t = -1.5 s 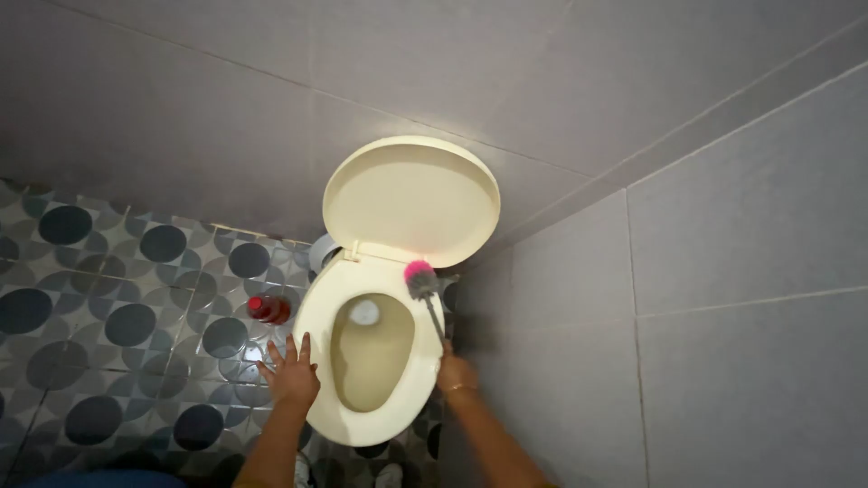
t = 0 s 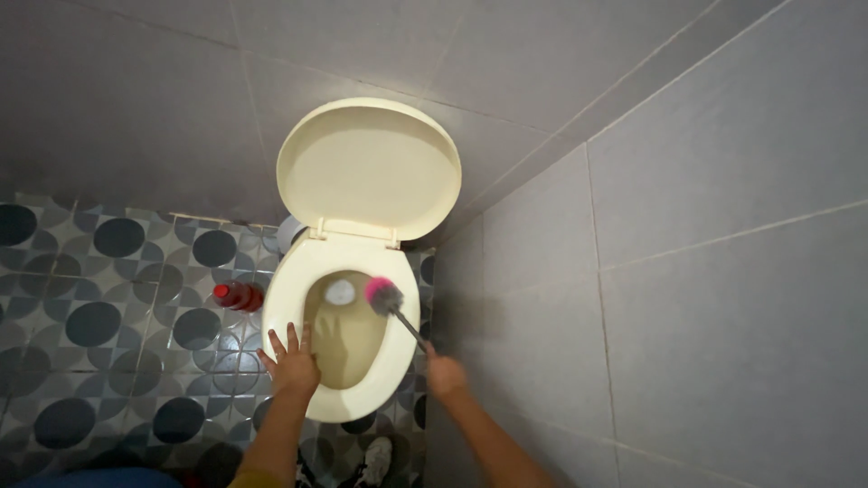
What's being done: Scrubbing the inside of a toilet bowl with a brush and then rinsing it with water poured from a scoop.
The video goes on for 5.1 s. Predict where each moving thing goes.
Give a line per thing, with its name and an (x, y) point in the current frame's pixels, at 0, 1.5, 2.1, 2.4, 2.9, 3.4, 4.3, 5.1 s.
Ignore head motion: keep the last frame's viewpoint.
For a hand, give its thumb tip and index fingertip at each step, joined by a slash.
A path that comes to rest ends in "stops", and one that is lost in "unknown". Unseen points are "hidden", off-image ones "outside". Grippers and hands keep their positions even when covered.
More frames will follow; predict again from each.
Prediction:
pink and grey toilet brush: (399, 314) (393, 304) (372, 323) (388, 352) (406, 354) (405, 339) (392, 354) (401, 357)
left hand: (314, 356)/(305, 323) (317, 365)/(312, 332) (310, 372)/(303, 340) (310, 373)/(303, 340) (314, 374)/(309, 340) (309, 374)/(307, 342) (310, 376)/(311, 343) (306, 384)/(306, 352)
right hand: (433, 366)/(430, 341) (426, 355)/(422, 335) (407, 356)/(407, 344) (434, 406)/(426, 379) (436, 405)/(436, 385) (419, 395)/(421, 385) (414, 407)/(414, 390) (426, 411)/(429, 404)

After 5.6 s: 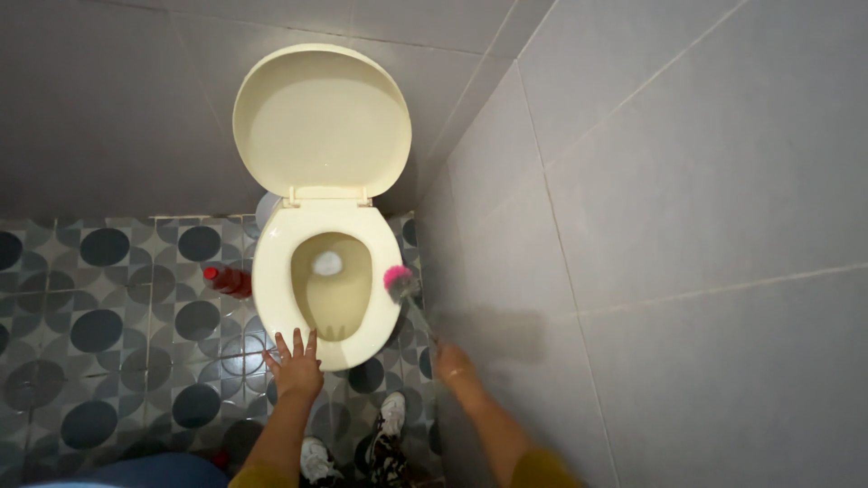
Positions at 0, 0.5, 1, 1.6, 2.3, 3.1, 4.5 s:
pink and grey toilet brush: (414, 309) (414, 324) (358, 350) (357, 340) (347, 303) (331, 341) (346, 272)
left hand: (317, 362)/(312, 330) (317, 363)/(311, 332) (302, 375)/(298, 339) (294, 379)/(285, 347) (294, 377)/(280, 347) (290, 378)/(274, 350) (289, 386)/(276, 360)
right hand: (440, 354)/(438, 343) (441, 373)/(444, 369) (396, 392)/(391, 372) (393, 381)/(389, 360) (384, 337)/(380, 320) (394, 357)/(375, 342) (388, 296)/(379, 283)

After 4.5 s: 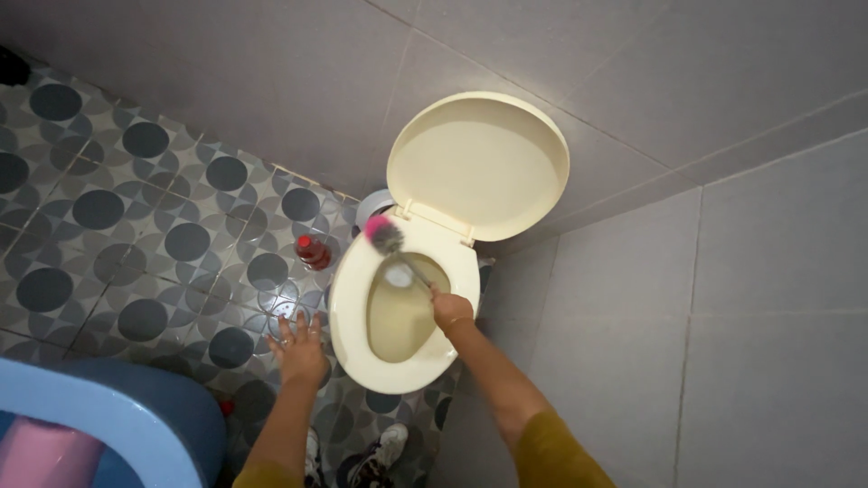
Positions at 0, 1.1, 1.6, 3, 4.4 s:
pink and grey toilet brush: (406, 260) (383, 332) (399, 364) (388, 377) (459, 318)
left hand: (316, 342)/(315, 313) (322, 348)/(319, 316) (325, 349)/(324, 317) (345, 344)/(351, 313) (356, 345)/(363, 313)
right hand: (435, 299)/(431, 284) (414, 375)/(412, 356) (446, 409)/(437, 383) (427, 448)/(421, 410) (486, 377)/(481, 350)

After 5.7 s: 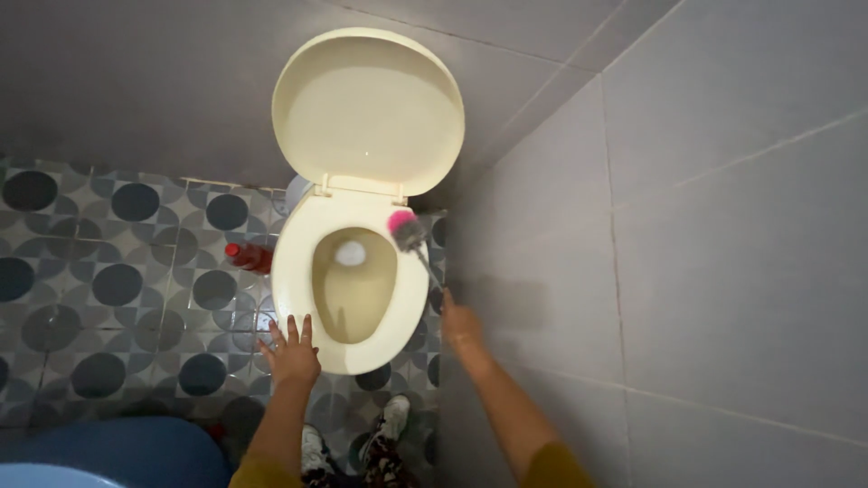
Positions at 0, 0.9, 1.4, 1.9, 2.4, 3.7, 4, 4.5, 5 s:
pink and grey toilet brush: (422, 258) (399, 209) (397, 215) (406, 214) (405, 232) (408, 210) (407, 214) (415, 218) (422, 217)
left hand: (315, 348)/(306, 315) (316, 347)/(306, 315) (317, 341)/(306, 309) (320, 344)/(310, 311) (320, 341)/(311, 310) (339, 312)/(317, 285) (335, 304)/(301, 279) (334, 282)/(303, 255) (330, 284)/(294, 259)
right hand: (441, 304)/(443, 301) (433, 237)/(428, 224) (425, 244)/(424, 236) (432, 246)/(430, 233) (430, 275)/(431, 257) (441, 257)/(438, 239) (443, 261)/(440, 243) (446, 270)/(446, 251) (450, 272)/(449, 253)

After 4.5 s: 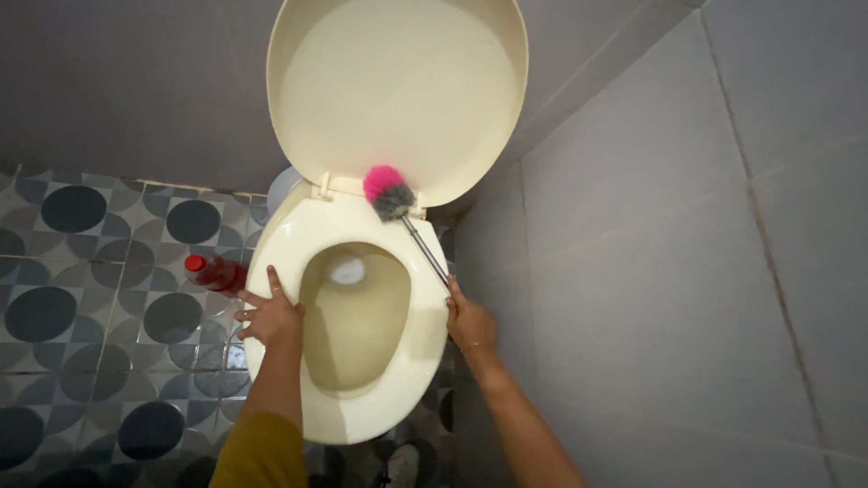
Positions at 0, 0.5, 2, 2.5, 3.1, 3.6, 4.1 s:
pink and grey toilet brush: (414, 232) (423, 231) (341, 260) (354, 235) (357, 219) (343, 208) (313, 166)
left hand: (304, 306)/(268, 268) (299, 308)/(255, 273) (264, 341)/(288, 305) (268, 345)/(287, 309) (271, 345)/(290, 310) (265, 348)/(284, 312) (264, 349)/(284, 317)
right hand: (449, 300)/(450, 276) (454, 303)/(454, 279) (390, 324)/(383, 300) (388, 304)/(389, 282) (409, 272)/(404, 247) (407, 254)/(393, 230) (407, 206)/(373, 182)

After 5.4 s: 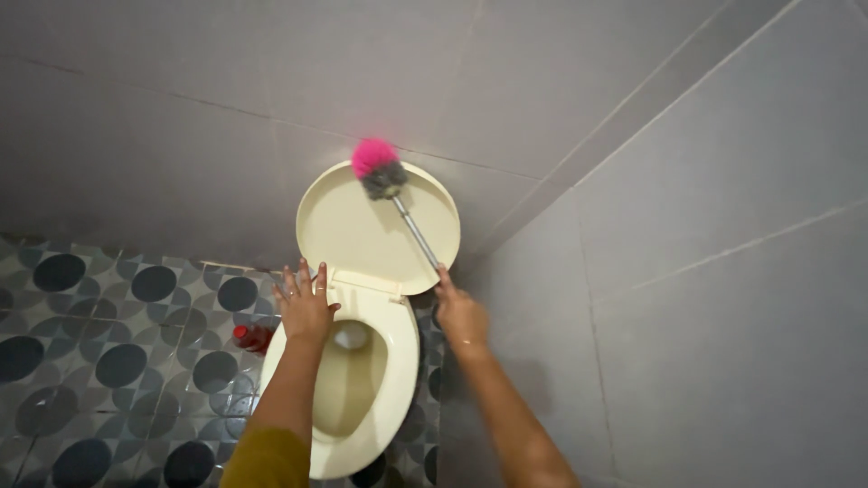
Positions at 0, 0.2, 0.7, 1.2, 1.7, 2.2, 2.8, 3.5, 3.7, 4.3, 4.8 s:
pink and grey toilet brush: (404, 214) (405, 216) (470, 242) (489, 250) (488, 301) (468, 307) (437, 303) (380, 324) (380, 319) (361, 342) (350, 352)
left hand: (338, 305)/(321, 264) (351, 307)/(336, 264) (383, 316)/(372, 272) (388, 324)/(380, 282) (394, 330)/(387, 286) (396, 348)/(392, 303) (394, 354)/(392, 312) (297, 401)/(310, 367) (293, 409)/(306, 375) (298, 418)/(309, 385) (297, 420)/(306, 387)
right hand: (440, 290)/(439, 265) (442, 294)/(443, 267) (493, 323)/(496, 297) (523, 327)/(526, 305) (527, 369)/(525, 348) (518, 356)/(505, 333) (476, 351)/(469, 330) (408, 372)/(408, 353) (411, 371)/(409, 353) (398, 392)/(394, 373) (394, 402)/(387, 380)

